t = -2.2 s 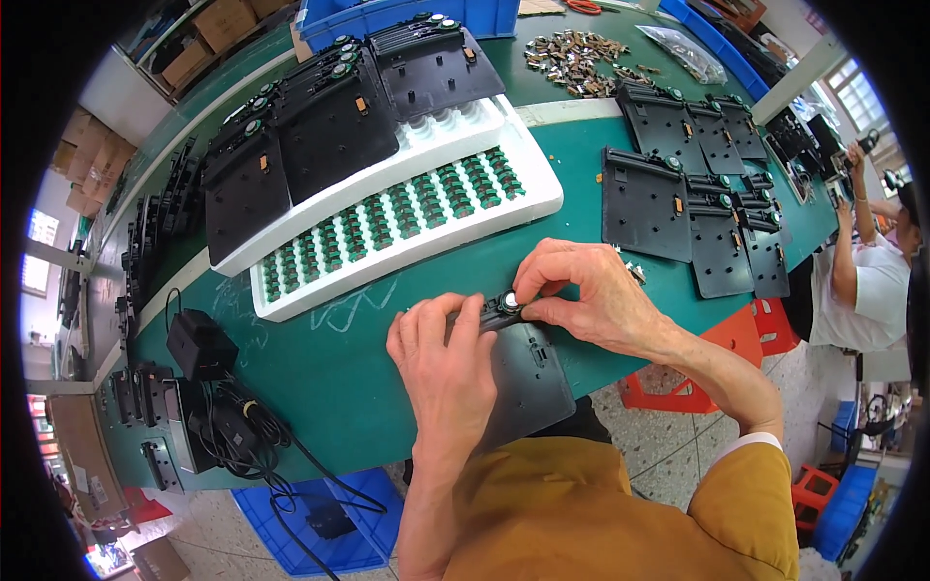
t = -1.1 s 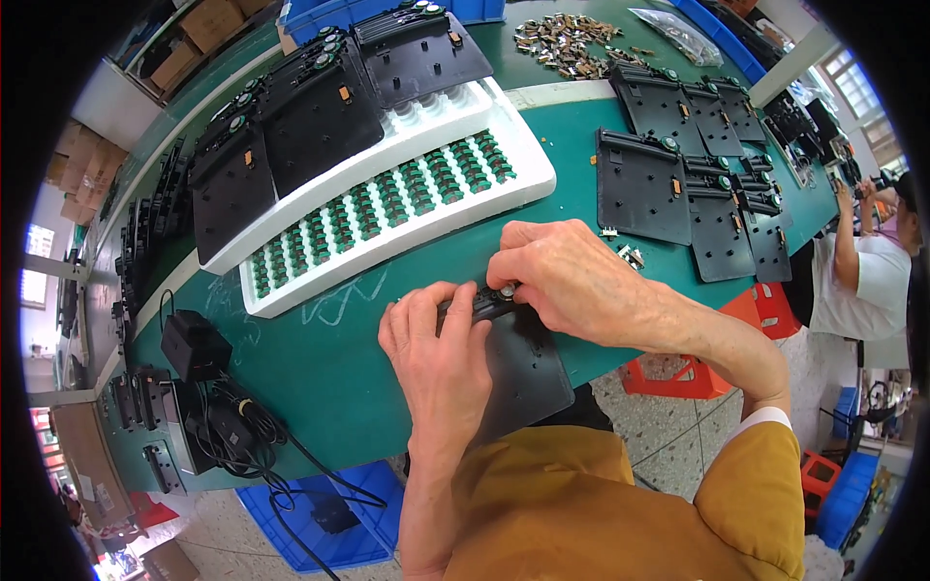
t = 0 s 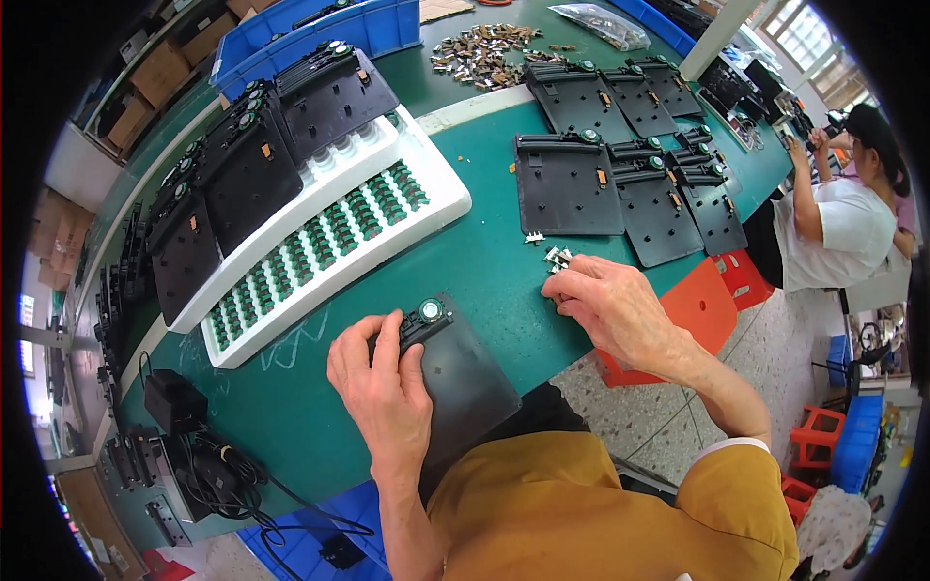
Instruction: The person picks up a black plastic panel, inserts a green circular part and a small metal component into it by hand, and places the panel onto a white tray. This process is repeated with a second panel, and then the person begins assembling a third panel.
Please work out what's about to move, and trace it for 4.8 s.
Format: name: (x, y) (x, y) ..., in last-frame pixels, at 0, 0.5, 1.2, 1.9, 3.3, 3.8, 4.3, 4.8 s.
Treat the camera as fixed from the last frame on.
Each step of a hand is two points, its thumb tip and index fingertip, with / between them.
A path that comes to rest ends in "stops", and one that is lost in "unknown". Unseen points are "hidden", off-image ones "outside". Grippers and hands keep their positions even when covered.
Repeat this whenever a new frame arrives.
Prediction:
black plastic panel: (448, 381) (455, 378) (456, 380) hidden (456, 374) (491, 243) (365, 107) (351, 118)
small metal component: (558, 298) (487, 354) (473, 355) (473, 354) (384, 83) stops
right hand: (568, 308)/(557, 294) (504, 356)/(489, 343) (489, 360)/(472, 348) (491, 361)/(471, 349) (510, 376)/(484, 335) (580, 231)/(539, 186) (421, 93)/(406, 80) (398, 104)/(388, 94)

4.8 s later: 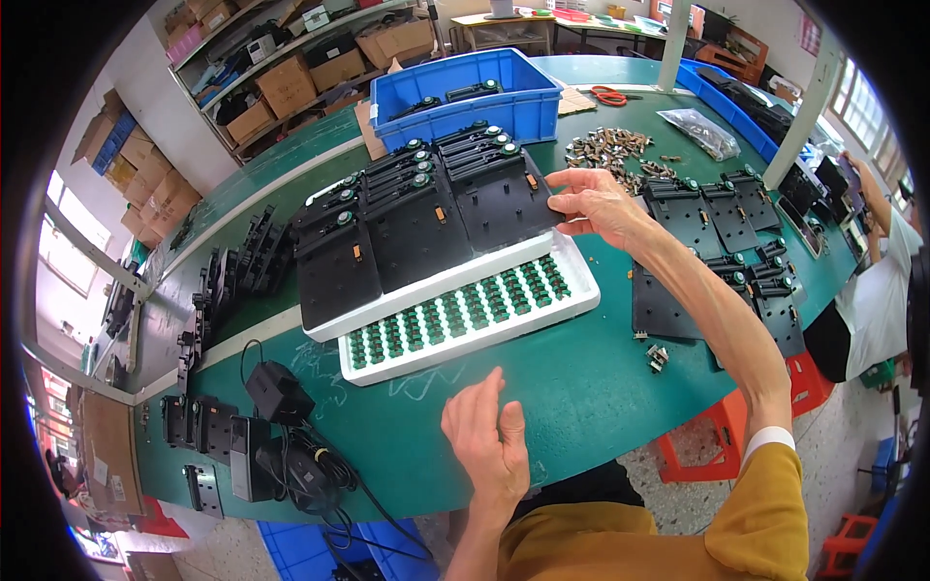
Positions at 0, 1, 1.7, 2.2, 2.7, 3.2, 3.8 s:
black plastic panel: hidden (259, 271) (296, 247) (286, 253) (257, 269) (249, 260) (509, 357)
left hand: (519, 401)/(497, 373) (550, 393)/(525, 370) (579, 398)/(561, 371) (596, 405)/(574, 365) (582, 395)/(559, 380) (573, 394)/(552, 375) (522, 406)/(515, 383)
right hand: (548, 201)/(538, 188) (462, 247)/(440, 224) (294, 259)/(297, 248) (286, 257)/(285, 257) (258, 245)/(264, 237) (265, 240)/(272, 229) (586, 355)/(586, 351)

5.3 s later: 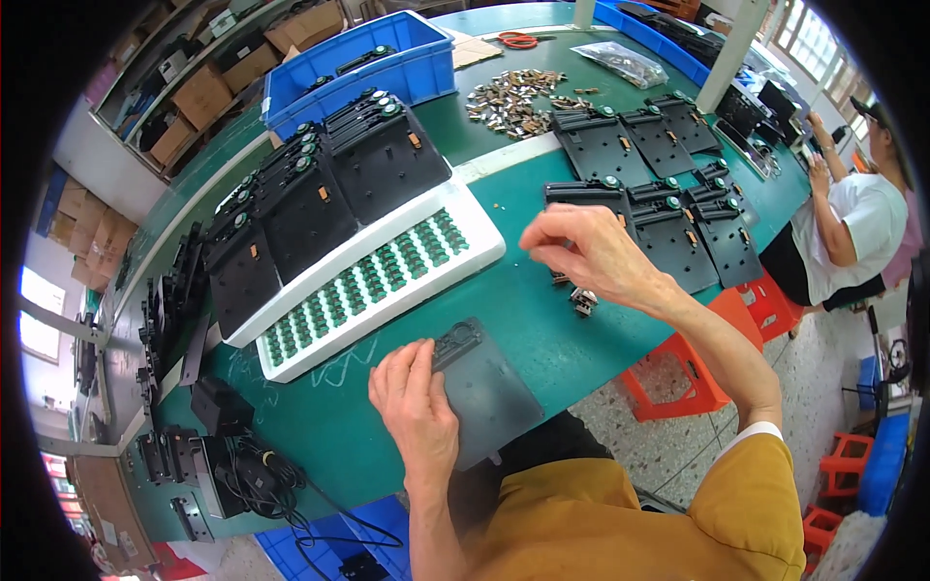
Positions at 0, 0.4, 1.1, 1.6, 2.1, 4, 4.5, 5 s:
right hand: (540, 250)/(534, 244) (470, 218)/(464, 214) (439, 177)/(431, 170) (419, 169)/(427, 162) (429, 171)/(425, 158) (485, 349)/(472, 326) (488, 350)/(484, 337) (487, 354)/(484, 340)

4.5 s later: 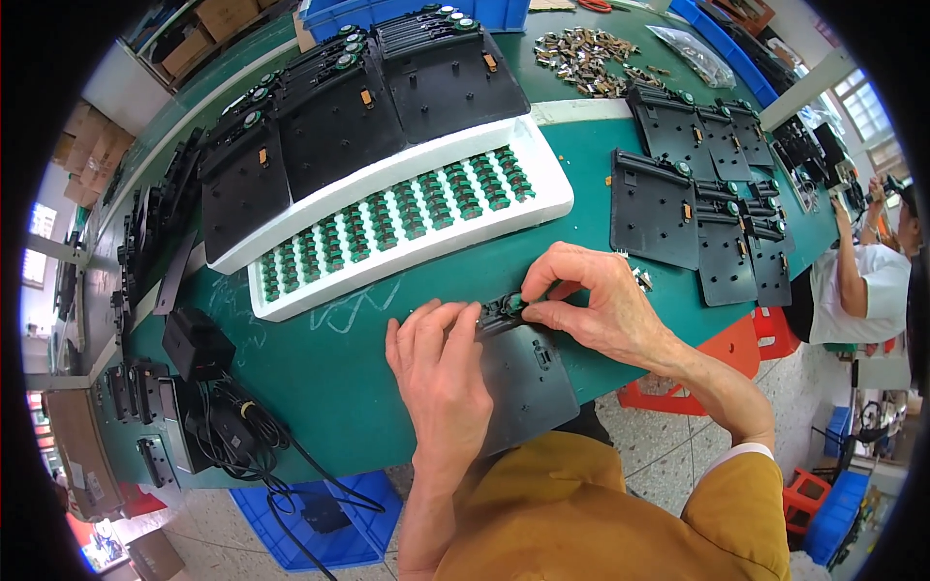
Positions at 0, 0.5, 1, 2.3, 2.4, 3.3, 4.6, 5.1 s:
small metal component: hidden hidden hidden hidden hidden (584, 287) (550, 355) (546, 355)
right hand: (531, 317)/(531, 301) (528, 321)/(529, 304) (525, 313)/(513, 296) (565, 284)/(552, 265) (602, 269)/(590, 248) (602, 287)/(589, 270) (554, 376)/(552, 348) (556, 375)/(550, 349)

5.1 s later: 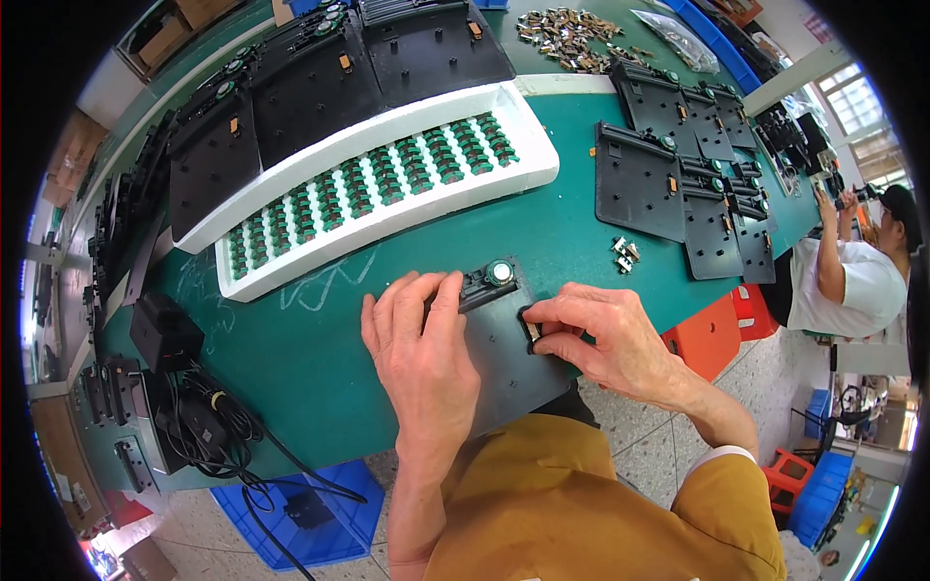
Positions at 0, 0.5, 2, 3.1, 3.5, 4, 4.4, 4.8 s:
black plastic panel: (504, 347) hidden (505, 325) (536, 125) (510, 268) (508, 315) (495, 314) (487, 315)
small metal component: (532, 330) (532, 330) (501, 305) stops
right hand: (543, 351)/(536, 324) (547, 343)/(537, 327) (594, 348)/(563, 311) (627, 157)/(598, 128) (611, 277)/(581, 240) (586, 326)/(560, 302) (574, 326)/(557, 294) (565, 330)/(546, 292)

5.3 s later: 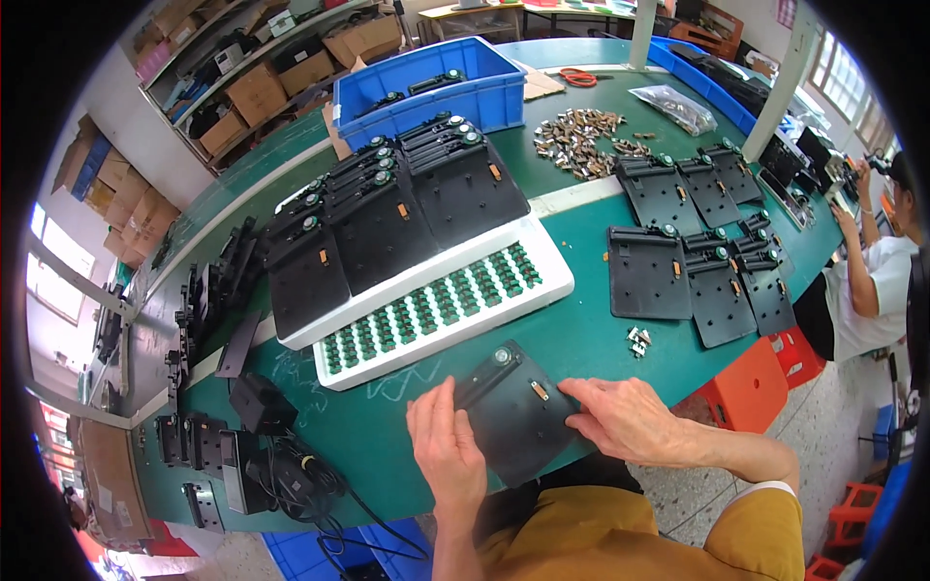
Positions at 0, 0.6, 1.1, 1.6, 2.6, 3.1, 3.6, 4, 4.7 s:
black plastic panel: (514, 411) (515, 413) (515, 413) (517, 412) (520, 411) (517, 415) (512, 424) (494, 413) (378, 219)
left hand: (459, 415)/(449, 380) (461, 413)/(450, 380) (466, 414)/(451, 384) (470, 411)/(454, 381) (471, 411)/(456, 380) (465, 414)/(454, 382) (449, 417)/(438, 386) (419, 414)/(380, 384) (449, 412)/(414, 386)
right hand: (572, 422)/(569, 392) (572, 425)/(574, 401) (574, 354)/(560, 315) (515, 240)/(524, 188) (582, 420)/(569, 382) (584, 433)/(571, 394) (583, 443)/(566, 416) (574, 437)/(559, 416) (435, 239)/(433, 220)

